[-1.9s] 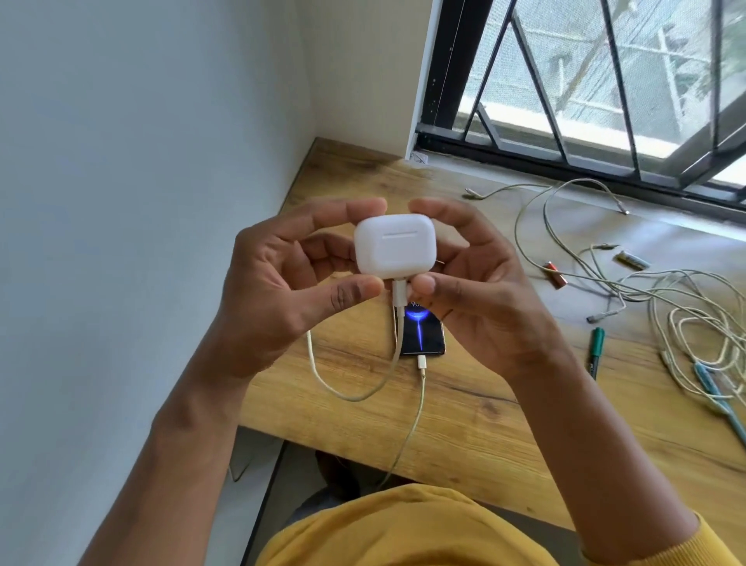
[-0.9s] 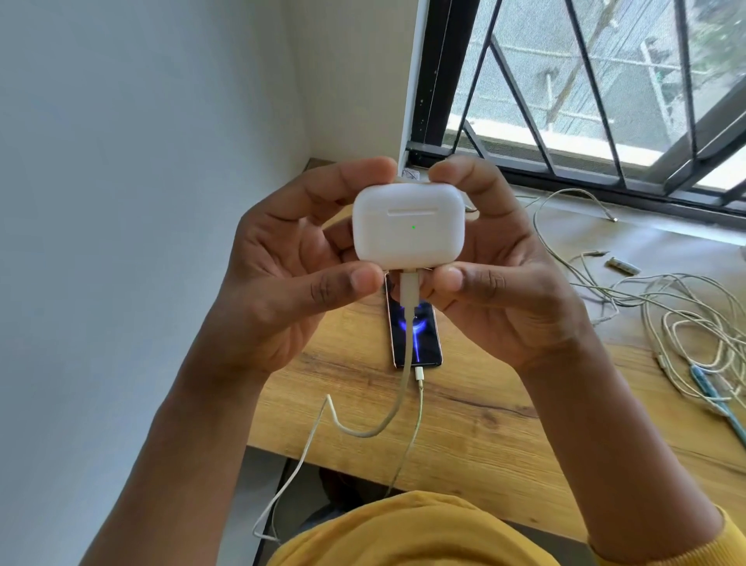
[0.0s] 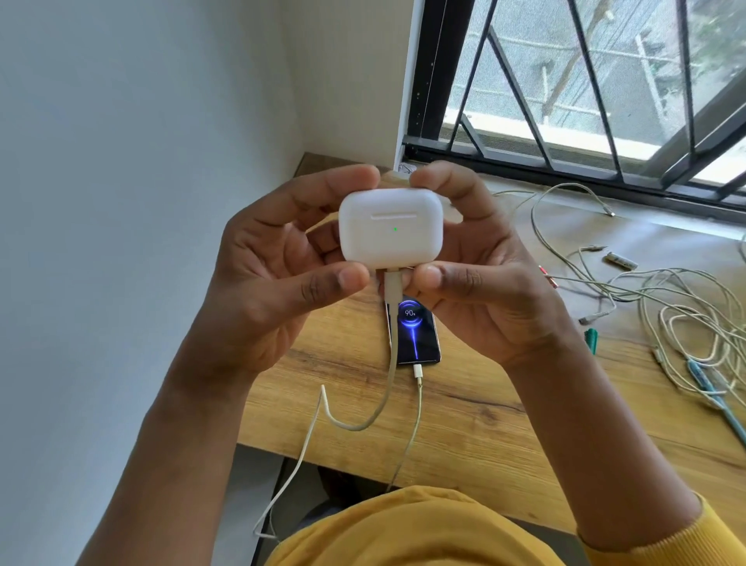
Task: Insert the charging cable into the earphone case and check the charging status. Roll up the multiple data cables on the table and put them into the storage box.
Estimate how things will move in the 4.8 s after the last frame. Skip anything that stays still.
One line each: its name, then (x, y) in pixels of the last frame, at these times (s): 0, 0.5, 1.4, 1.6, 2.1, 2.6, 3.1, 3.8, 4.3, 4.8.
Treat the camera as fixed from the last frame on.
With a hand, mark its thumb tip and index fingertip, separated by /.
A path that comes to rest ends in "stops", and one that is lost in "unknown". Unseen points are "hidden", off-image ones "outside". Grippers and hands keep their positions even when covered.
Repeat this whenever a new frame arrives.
white earphone case: (390, 228) (376, 220) (343, 276) (342, 292) (337, 312) (334, 310) (347, 312) stops
white earphone charging cable: (346, 427) (321, 401) (302, 363) (301, 369) (303, 378) (296, 372) (456, 371) stops
left hand: (367, 257)/(371, 174) (347, 245)/(351, 171) (339, 298)/(332, 251) (336, 312)/(332, 269) (328, 325)/(325, 291) (323, 323)/(320, 282) (373, 320)/(391, 302) (551, 397)/(564, 375) (619, 422)/(632, 406) (655, 391)/(672, 383)
right hand: (411, 281)/(403, 187) (395, 268)/(388, 182) (349, 293)/(350, 261) (351, 309)/(347, 285) (349, 325)/(348, 304) (350, 323)/(351, 303) (394, 326)/(390, 306) (587, 392)/(585, 373) (664, 425)/(660, 407) (707, 411)/(704, 397)

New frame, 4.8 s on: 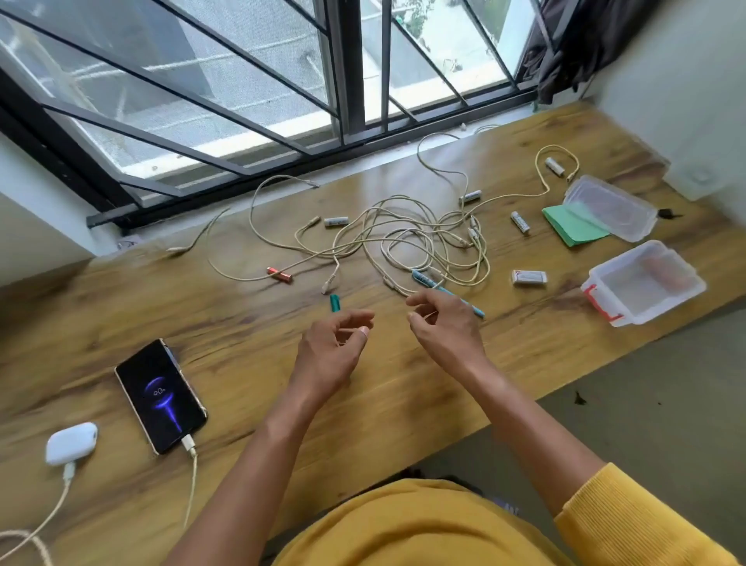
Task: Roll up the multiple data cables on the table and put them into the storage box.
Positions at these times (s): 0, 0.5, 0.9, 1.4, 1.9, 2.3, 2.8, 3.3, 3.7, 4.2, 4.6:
cream data cable: (247, 279) (247, 279) (247, 279) (304, 253) (304, 255) (301, 259) (307, 262) (316, 310) (292, 315) (381, 237) (423, 199)
left hand: (365, 326)/(374, 311) (390, 294)/(400, 284) (440, 280)/(443, 270) (437, 248)/(445, 243) (410, 222)/(416, 218) (389, 218)/(383, 199) (414, 221)/(419, 212) (456, 252)/(455, 263) (439, 248)/(437, 249) (403, 213)/(395, 227) (414, 191)/(411, 196)
right hand: (411, 313)/(407, 303) (443, 273)/(448, 255) (449, 257)/(445, 262) (424, 220)/(415, 226) (435, 230)/(416, 252) (424, 240)/(419, 255) (449, 226)/(416, 238) (444, 166)/(414, 157) (421, 216)/(398, 212) (425, 234)/(413, 272) (461, 142)/(430, 136)

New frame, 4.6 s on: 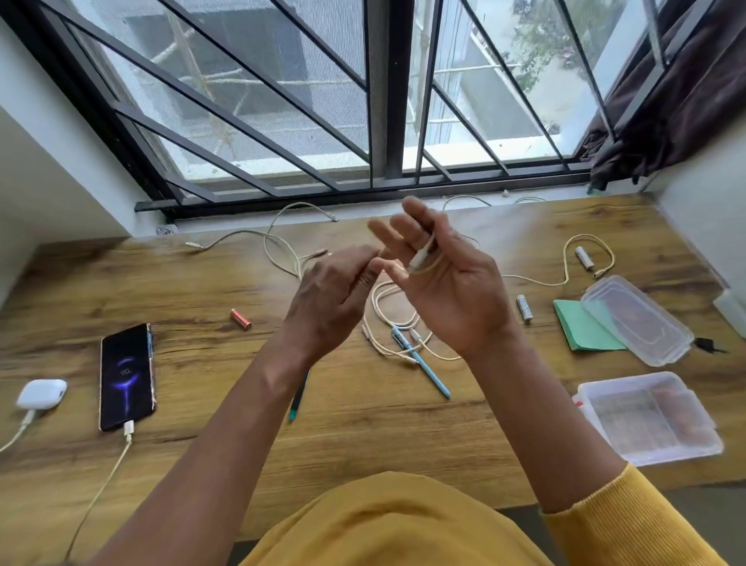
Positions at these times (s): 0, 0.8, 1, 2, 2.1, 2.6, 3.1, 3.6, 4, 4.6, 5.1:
cream data cable: (422, 259) (444, 221) (437, 236) (467, 191) (458, 198) (452, 189) (455, 196) (409, 263) (438, 219) (433, 229) (416, 250)
left hand: (378, 256)/(383, 259) (423, 273)/(418, 277) (419, 274)/(414, 264) (426, 247)/(431, 222) (422, 233)/(433, 217) (394, 172)/(407, 173) (441, 254)/(418, 268) (387, 213)/(382, 233) (396, 247)/(402, 240) (404, 263)/(397, 237) (398, 267)/(382, 210)
right hand: (433, 220)/(395, 209) (432, 226)/(414, 228) (427, 244)/(424, 262) (448, 188)/(428, 178) (438, 200)/(418, 208) (477, 165)/(489, 221) (430, 199)/(407, 190) (416, 221)/(425, 273) (431, 202)/(413, 188) (418, 226)/(397, 221) (398, 269)/(367, 251)

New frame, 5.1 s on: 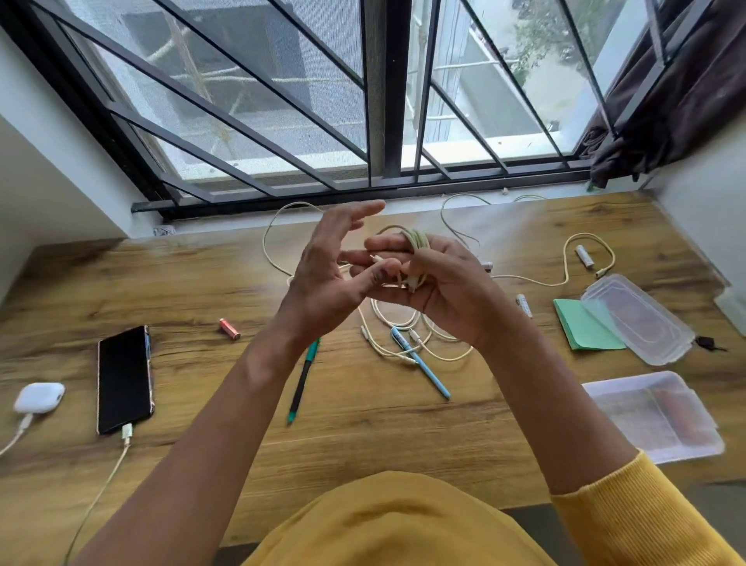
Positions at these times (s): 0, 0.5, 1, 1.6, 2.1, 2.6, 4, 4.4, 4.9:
cream data cable: (415, 251) (380, 289) (376, 298) (372, 284) (369, 302) (329, 285) (329, 278) stops
left hand: (396, 269)/(380, 211) (390, 255)/(412, 276) (389, 264)/(401, 295) (363, 258)/(375, 291) (352, 245)/(370, 302) (293, 262)/(316, 277) (278, 258)/(313, 285) (273, 248)/(319, 285) (272, 249)/(325, 281)
right hand: (396, 271)/(365, 252) (361, 312)/(351, 316) (359, 317)/(344, 322) (356, 292)/(363, 282) (360, 288)/(367, 271) (361, 300)/(373, 273) (358, 276)/(344, 278) (355, 285)/(350, 278) (356, 290)/(331, 286)

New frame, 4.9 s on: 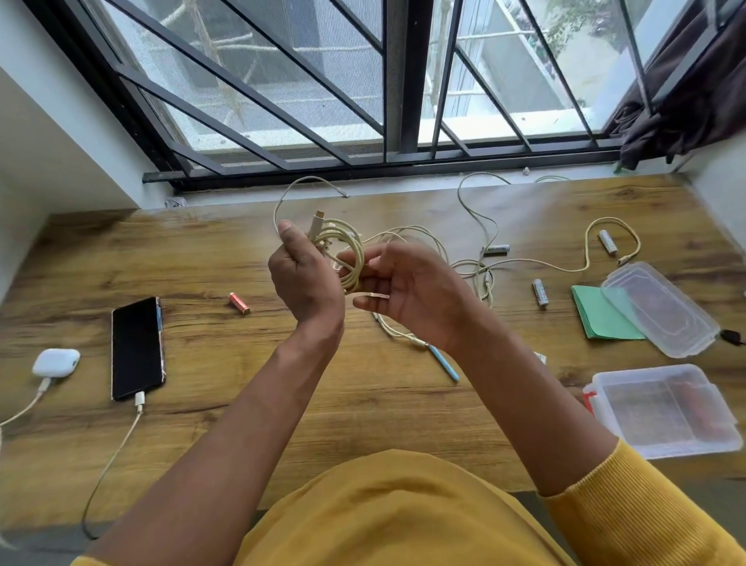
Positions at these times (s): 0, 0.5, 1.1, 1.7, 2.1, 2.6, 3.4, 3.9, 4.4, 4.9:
cream data cable: (338, 254) (341, 252) (337, 256) (325, 246) (350, 250) (349, 252) (349, 256) (359, 260) (371, 257) (389, 237)
left hand: (282, 223)/(336, 258) (290, 232)/(338, 263) (285, 241)/(323, 269) (269, 232)/(311, 253) (296, 209)/(342, 251) (295, 213)/(332, 257) (299, 221)/(334, 258) (316, 210)/(342, 267) (351, 222)/(350, 226) (350, 234)/(362, 235)
right hand: (368, 269)/(342, 263) (339, 277)/(342, 267) (347, 262)/(344, 252) (377, 241)/(370, 239) (368, 256)/(369, 253) (360, 258)/(350, 256) (356, 261)/(385, 220) (369, 250)/(364, 242) (387, 246)/(385, 239) (409, 232)/(408, 226)

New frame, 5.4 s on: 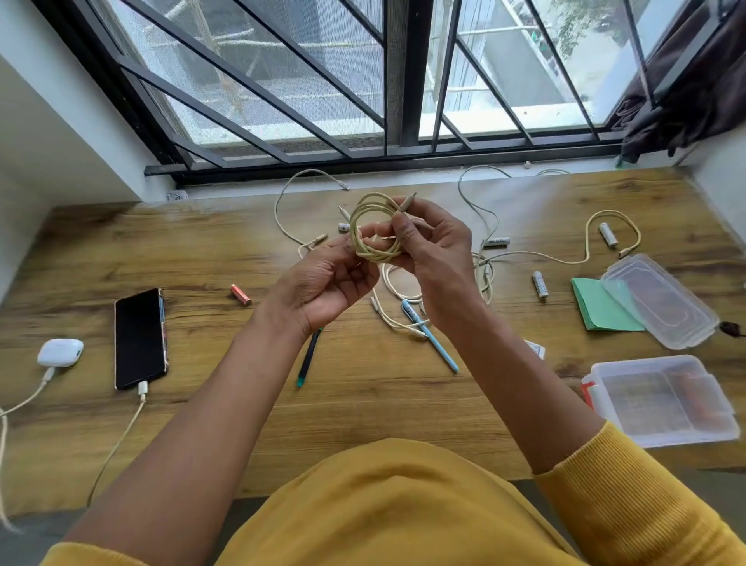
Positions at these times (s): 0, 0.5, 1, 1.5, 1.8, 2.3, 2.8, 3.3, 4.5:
cream data cable: (378, 226) (379, 230) (386, 230) (379, 235) (378, 231) (400, 255) (446, 281) (559, 325) (619, 405)
left hand: (367, 240)/(381, 232) (361, 237)/(375, 235) (377, 240)/(386, 236) (370, 227)/(372, 235) (370, 217)/(365, 206) (394, 239)/(397, 217) (444, 257)/(449, 250) (559, 317)/(548, 303) (607, 367)/(622, 360)
right hand: (398, 221)/(390, 211) (398, 222)/(391, 210) (404, 221)/(403, 214) (398, 225)/(395, 221) (400, 223)/(395, 220) (414, 250)/(405, 242) (452, 284)/(459, 268) (577, 326)/(586, 310) (623, 386)/(620, 378)

